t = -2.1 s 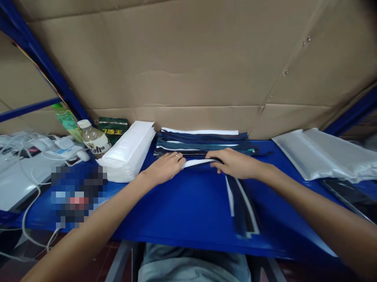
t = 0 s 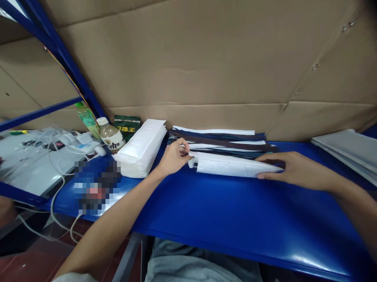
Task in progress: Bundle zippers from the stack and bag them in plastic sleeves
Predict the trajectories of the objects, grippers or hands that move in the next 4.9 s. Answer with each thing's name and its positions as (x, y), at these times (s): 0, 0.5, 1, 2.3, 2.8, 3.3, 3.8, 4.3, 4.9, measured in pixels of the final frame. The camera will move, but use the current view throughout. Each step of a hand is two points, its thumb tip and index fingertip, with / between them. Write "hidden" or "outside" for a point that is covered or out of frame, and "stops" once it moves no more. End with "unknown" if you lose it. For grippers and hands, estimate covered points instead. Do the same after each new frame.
white plastic sleeve: (234, 165) (226, 157) (223, 164) (270, 184) (239, 181) (182, 156) (147, 141) (143, 138) (143, 138)
bundle of dark teal zippers: hidden hidden hidden (206, 154) (231, 170) (231, 170) (231, 170) (242, 171) (221, 128)
left hand: (193, 157)/(189, 151) (192, 153)/(199, 145) (208, 177)/(200, 170) (200, 162)/(186, 161) (223, 173)/(220, 148) unknown
right hand: (262, 176)/(255, 163) (264, 165)/(261, 163) (250, 165)/(263, 165) (298, 143)/(301, 149) (265, 145)/(267, 139) (255, 150)/(248, 143) (237, 163)/(236, 158) (228, 171)/(225, 168) (244, 135)/(237, 120)

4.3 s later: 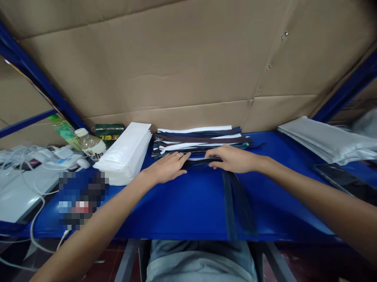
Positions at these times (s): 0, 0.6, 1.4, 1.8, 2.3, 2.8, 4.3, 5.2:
bundle of dark teal zippers: (221, 164) (199, 129) (200, 131) (200, 131) (200, 131) (200, 131) hidden hidden
white plastic sleeve: (321, 139) (321, 139) (294, 125) (203, 158) (199, 150) (200, 159) (246, 127) (133, 134)
bundle of brown and white zippers: hidden hidden hidden hidden hidden hidden (185, 157) (204, 162)
left hand: (187, 170)/(190, 156) (169, 135)/(174, 121) (187, 159)/(188, 146) (177, 153)/(179, 155) (172, 150)/(174, 146) (189, 171)/(188, 160) (180, 164)/(172, 163) (142, 147)/(136, 125)
right hand: (209, 166)/(207, 164) (220, 132)/(213, 119) (305, 129)/(306, 122) (218, 159)/(215, 151) (230, 154)/(232, 152) (220, 158)/(225, 156) (245, 135)/(241, 134) (234, 139)/(227, 131)

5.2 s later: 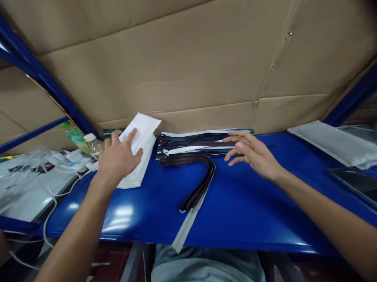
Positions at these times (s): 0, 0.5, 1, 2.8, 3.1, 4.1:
white plastic sleeve: (137, 139) (137, 152) (131, 151) stops
bundle of brown and white zippers: (207, 166) (207, 166) (216, 162) (207, 137) stops
white plastic sleeve: (336, 143) (336, 143) (336, 143) (216, 170) (220, 167) (200, 161)
left hand: (146, 151)/(139, 130) (150, 155)/(137, 144) (182, 170)/(188, 155) unknown
right hand: (237, 143)/(230, 134) (215, 160)/(215, 155) (205, 160)/(203, 159) (242, 176)/(227, 164) (247, 173)/(230, 158) (234, 162)/(237, 164)

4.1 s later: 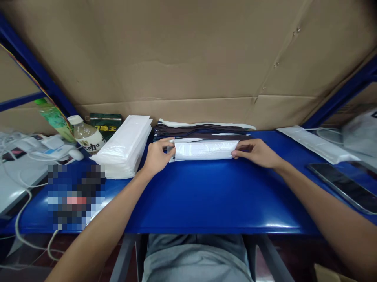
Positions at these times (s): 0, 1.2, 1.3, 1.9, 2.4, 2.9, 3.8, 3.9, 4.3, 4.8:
white plastic sleeve: (205, 150) (225, 145) (248, 138) (242, 138) (234, 139) (131, 139) (126, 137) stops
bundle of navy zippers: hidden (181, 154) (191, 152) (184, 152) (224, 192) (224, 192) (207, 147) (207, 146) (206, 122) (208, 122)
left hand: (175, 149)/(178, 150) (187, 159)/(176, 160) (184, 157)/(170, 161) (176, 158)/(165, 152) (217, 171)/(225, 129) (142, 142)/(126, 127) (168, 153)/(170, 153) (167, 152)/(170, 152) (172, 127)/(176, 119) (182, 149)/(180, 149)
right hand: (232, 154)/(234, 156) (252, 139)/(255, 140) (274, 126)/(278, 127) unknown

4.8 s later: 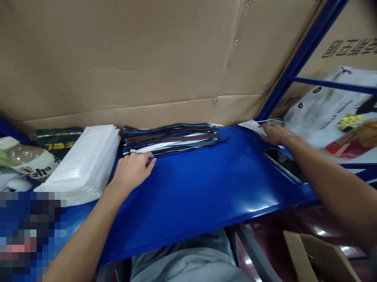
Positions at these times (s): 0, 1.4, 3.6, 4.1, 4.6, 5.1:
white plastic sleeve: hidden (173, 147) (246, 119) (227, 131) (150, 147) (81, 161)
bundle of mint, white and black zippers: hidden hidden (181, 169) (183, 192) (183, 192) (177, 169)
left hand: (153, 160)/(152, 160) (141, 147)/(139, 146) (195, 157)/(194, 156) (214, 144)/(207, 135) unknown

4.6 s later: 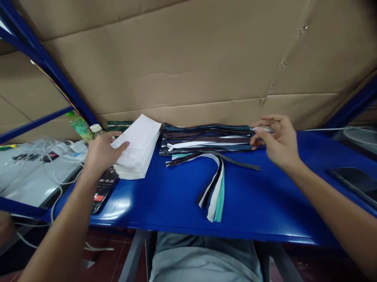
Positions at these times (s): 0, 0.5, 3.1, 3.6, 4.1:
white plastic sleeve: (194, 139) (135, 144) stops
bundle of mint, white and black zippers: (217, 166) (215, 163) (207, 132) stops
black smartphone with lit screen: (103, 190) (103, 190) (103, 190) (91, 204) (89, 204)
right hand: (255, 131)/(263, 120) (208, 161)/(214, 157) (224, 166)/(216, 157) (223, 169)/(214, 159) (223, 169)/(213, 159)

